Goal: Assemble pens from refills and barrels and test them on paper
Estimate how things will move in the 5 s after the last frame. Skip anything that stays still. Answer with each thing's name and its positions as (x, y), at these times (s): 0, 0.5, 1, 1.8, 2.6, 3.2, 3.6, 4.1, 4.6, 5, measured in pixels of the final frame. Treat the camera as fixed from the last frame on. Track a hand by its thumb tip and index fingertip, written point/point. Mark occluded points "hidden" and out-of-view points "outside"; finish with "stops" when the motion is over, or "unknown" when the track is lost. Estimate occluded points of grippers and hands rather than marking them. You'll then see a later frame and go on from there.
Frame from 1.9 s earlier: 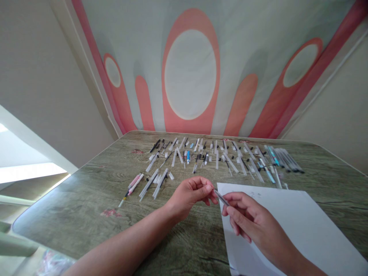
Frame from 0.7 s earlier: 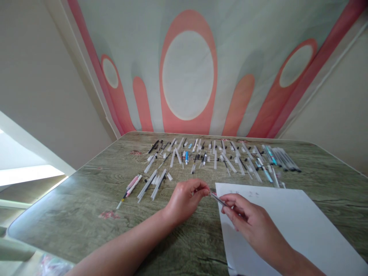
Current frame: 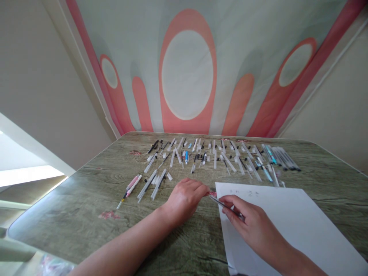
gray gel pen: (225, 205) (227, 203) (223, 202) (224, 201) (222, 198) (222, 200) (222, 200) (220, 200) (221, 199) (223, 196)
translucent pen cap: (169, 176) (169, 176) (169, 176) (169, 176) (169, 176) (169, 176) (169, 176) (169, 176) (180, 175) (202, 186)
left hand: (206, 196)/(210, 196) (207, 191)/(209, 194) (209, 189)/(210, 194) (212, 189)/(209, 189) (206, 182)/(207, 187) (208, 189)/(210, 192) (209, 190)/(211, 193) (165, 176)/(174, 174) (177, 177)/(181, 177) (202, 184)/(203, 182)
right hand: (226, 209)/(219, 202) (229, 207)/(220, 200) (227, 205)/(219, 198) (224, 207)/(226, 207) (226, 206)/(225, 209) (225, 207)/(223, 208) (225, 207)/(223, 208) (225, 206)/(223, 207) (226, 207)/(224, 208) (227, 203)/(223, 202)

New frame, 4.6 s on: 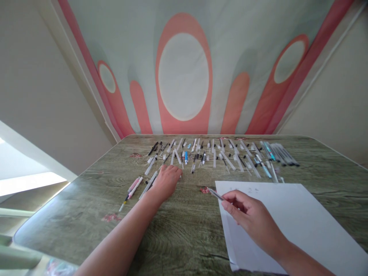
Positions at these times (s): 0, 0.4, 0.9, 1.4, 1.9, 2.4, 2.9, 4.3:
gray gel pen: (220, 197) (223, 194) (220, 196) (222, 198) (219, 194) (211, 196) (203, 194) (201, 193)
translucent pen cap: (180, 176) (201, 184) (203, 184) (207, 188) (206, 185) (201, 175) (193, 179) (192, 177)
left hand: (177, 177)/(182, 177) (202, 183)/(202, 181) (201, 179)/(201, 180) (205, 182)/(203, 183) (207, 185)/(209, 184) (207, 182)/(211, 183) (193, 170)/(205, 181) (192, 170)/(203, 185)
right hand: (225, 204)/(223, 205) (226, 200)/(222, 200) (226, 202)/(220, 196) (225, 202)/(220, 198) (224, 202)/(222, 204) (217, 205)/(212, 212) (213, 213)/(215, 221) (210, 215)/(209, 221)

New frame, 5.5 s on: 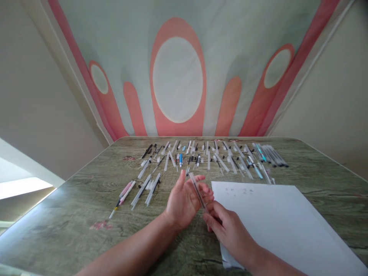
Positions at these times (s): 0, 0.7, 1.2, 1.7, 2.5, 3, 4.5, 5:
gray gel pen: (198, 193) (267, 152) (285, 155) (280, 157) stops
translucent pen cap: (192, 178) (260, 139) (278, 147) (273, 149) hidden hidden hidden hidden
translucent pen barrel: (153, 189) (153, 189) (153, 189) (153, 189) (153, 189) (153, 189) (163, 192) (163, 191)
left hand: (187, 173)/(203, 179) (231, 255)/(235, 221) (230, 252)/(235, 222) (230, 254)/(234, 222) (152, 176)/(152, 177) (152, 182)/(151, 183) (166, 185)/(160, 190) (164, 185)/(159, 190)
right hand: (206, 215)/(207, 220) (272, 165)/(273, 168) (288, 160)/(293, 164) (287, 160)/(289, 162) (225, 195)/(227, 202) (226, 193)/(227, 200) unknown

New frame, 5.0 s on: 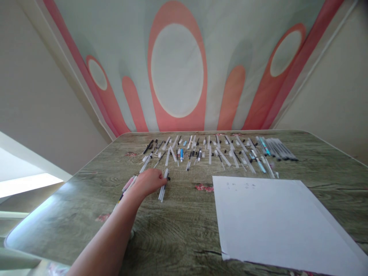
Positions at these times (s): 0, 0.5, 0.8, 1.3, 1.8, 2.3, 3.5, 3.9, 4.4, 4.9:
translucent pen barrel: (163, 186) (185, 185) (209, 212) (215, 203) (213, 204) (211, 212) (186, 173) (184, 173) (186, 174) (188, 175)
black ink refill: (165, 188) (165, 188) (165, 188) (165, 189) (162, 180) (217, 201) (219, 188) (214, 197) (211, 197) (211, 195)
left hand: (164, 180)/(160, 184) (185, 180)/(184, 185) (213, 209)/(210, 211) (164, 184)/(159, 184) (163, 179)/(162, 182) (213, 213)/(214, 213) (192, 177)/(185, 166) (189, 175)/(188, 172) (195, 178)/(193, 177) (196, 178)/(196, 179)

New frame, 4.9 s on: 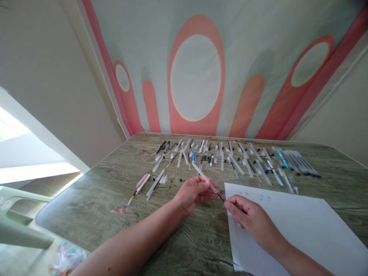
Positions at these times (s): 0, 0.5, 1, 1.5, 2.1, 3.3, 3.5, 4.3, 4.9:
translucent pen barrel: (205, 178) (208, 181) (196, 172) (195, 171) (210, 185) (212, 187) (214, 184) (217, 204) (215, 204)
black ink refill: (224, 201) (221, 196) (216, 191) (215, 189) (213, 189) (212, 187) (214, 184) hidden hidden
small black pen end plug: (181, 180) (181, 180) (181, 180) (181, 180) (181, 180) (181, 180) (186, 182) (218, 192) (233, 194)
left hand: (211, 182)/(210, 182) (216, 188)/(215, 187) (204, 178)/(202, 176) (204, 177)/(202, 175) (219, 193)/(217, 191) (222, 205)/(221, 200) (188, 179)/(189, 179) (217, 192)/(220, 193) (217, 202)/(222, 195)
right hand: (226, 204)/(227, 214) (227, 202)/(228, 210) (231, 200)/(227, 199) (229, 201)/(226, 202) (226, 206)/(226, 203) (229, 202)/(230, 204) (231, 201)/(232, 203) (228, 206)/(226, 194) (237, 197)/(234, 194)

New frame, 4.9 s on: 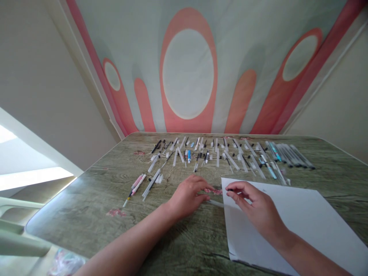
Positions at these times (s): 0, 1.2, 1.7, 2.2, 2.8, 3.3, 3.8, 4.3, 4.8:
translucent pen barrel: (210, 201) (211, 192) (211, 195) stops
small black pen end plug: (227, 190) (226, 194) (225, 196) stops
left hand: (212, 199)/(217, 191) (208, 194)/(211, 193) (207, 196)/(213, 198) stops
right hand: (231, 193)/(228, 190) (230, 197)/(226, 194) (228, 198)/(228, 199) (229, 198)/(228, 199) (229, 200)/(230, 206) (228, 200)/(227, 201) (229, 199)/(229, 204) (228, 200)/(226, 200) (228, 199)/(228, 203)

